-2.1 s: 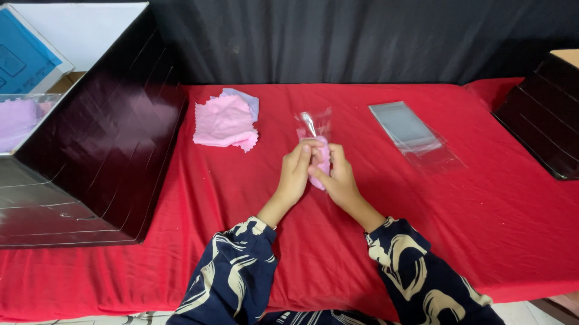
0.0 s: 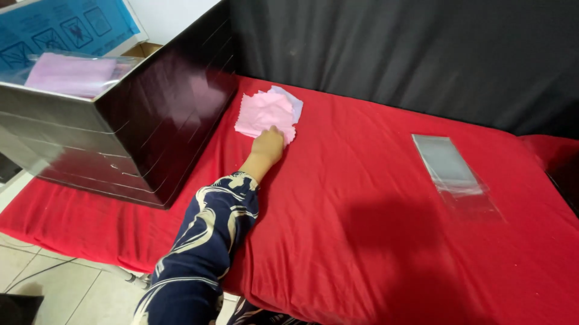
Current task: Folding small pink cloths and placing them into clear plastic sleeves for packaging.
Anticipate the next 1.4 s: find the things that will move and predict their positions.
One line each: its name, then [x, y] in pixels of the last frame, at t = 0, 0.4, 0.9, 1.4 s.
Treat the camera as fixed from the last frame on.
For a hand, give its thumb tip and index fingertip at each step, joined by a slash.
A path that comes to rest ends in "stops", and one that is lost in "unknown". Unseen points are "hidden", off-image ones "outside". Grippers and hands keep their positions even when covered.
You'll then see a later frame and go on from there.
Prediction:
pink cloth with zigzag edges: [265, 116] [261, 113] [398, 147] [355, 197]
left hand: [277, 145]/[278, 139] [301, 100]/[293, 99] [454, 62]/[467, 64] [322, 167]/[318, 151]

